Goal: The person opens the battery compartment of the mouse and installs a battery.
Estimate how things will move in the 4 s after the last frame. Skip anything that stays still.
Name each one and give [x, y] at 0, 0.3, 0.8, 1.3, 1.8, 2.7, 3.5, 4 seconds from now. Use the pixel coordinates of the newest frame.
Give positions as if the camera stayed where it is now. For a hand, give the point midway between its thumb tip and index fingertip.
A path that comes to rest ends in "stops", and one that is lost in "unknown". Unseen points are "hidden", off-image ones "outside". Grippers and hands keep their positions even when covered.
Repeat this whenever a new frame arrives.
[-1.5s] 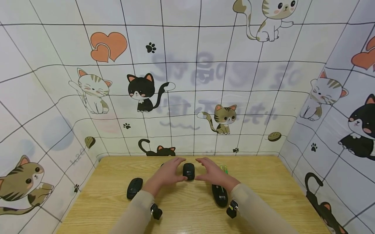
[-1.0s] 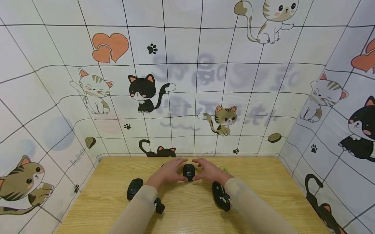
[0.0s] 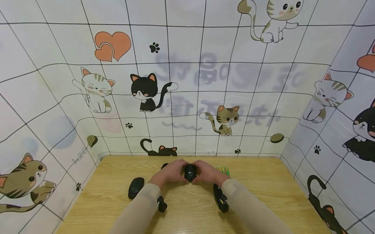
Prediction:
black wireless mouse: [190, 172] [191, 173] [192, 172] [195, 173] [197, 179] [199, 185] stops
left hand: [192, 174] [193, 174] [195, 173] [195, 173] [198, 179] [201, 185] stops
right hand: [193, 174] [193, 175] [194, 172] [197, 174] [200, 179] [204, 185] stops

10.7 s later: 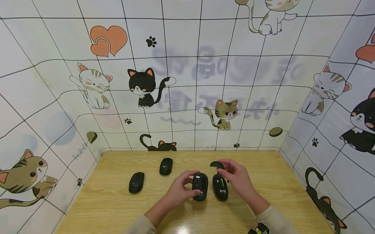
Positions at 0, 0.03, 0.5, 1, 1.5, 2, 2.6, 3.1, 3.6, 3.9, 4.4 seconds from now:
black battery cover: [217, 164] [219, 164] [232, 168] [243, 172] [248, 175] [247, 178] stops
right hand: [220, 166] [221, 166] [235, 168] [245, 172] [250, 176] [249, 177] [249, 180] [250, 178] [248, 174] [242, 171] [231, 165]

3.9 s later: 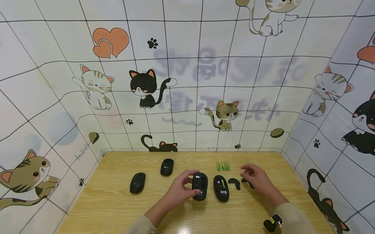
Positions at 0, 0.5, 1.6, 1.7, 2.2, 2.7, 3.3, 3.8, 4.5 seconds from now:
green AA battery: [227, 166] [227, 166] [227, 166] [227, 165] [230, 163] [229, 160] [216, 163] [211, 165] [205, 170]
right hand: [243, 172] [232, 166] [228, 166] [228, 166] [231, 164] [231, 160] [218, 163] [212, 165] [206, 168]

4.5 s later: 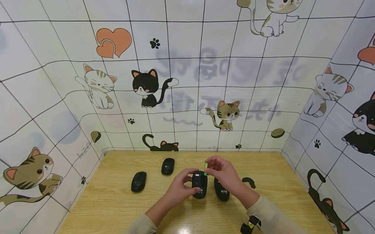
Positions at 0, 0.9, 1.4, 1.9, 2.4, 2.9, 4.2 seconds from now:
green AA battery: [206, 170] [203, 178] stops
right hand: [207, 167] [203, 173] [203, 176] [203, 175] [203, 173] [204, 174] [203, 177]

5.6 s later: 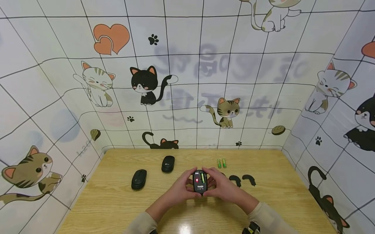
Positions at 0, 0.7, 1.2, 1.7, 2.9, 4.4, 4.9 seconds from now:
left hand: [201, 181] [200, 182] [201, 182] [202, 182] [204, 182] [180, 176] [154, 174]
right hand: [204, 181] [204, 182] [203, 184] [204, 184] [208, 183] [186, 180] [166, 180]

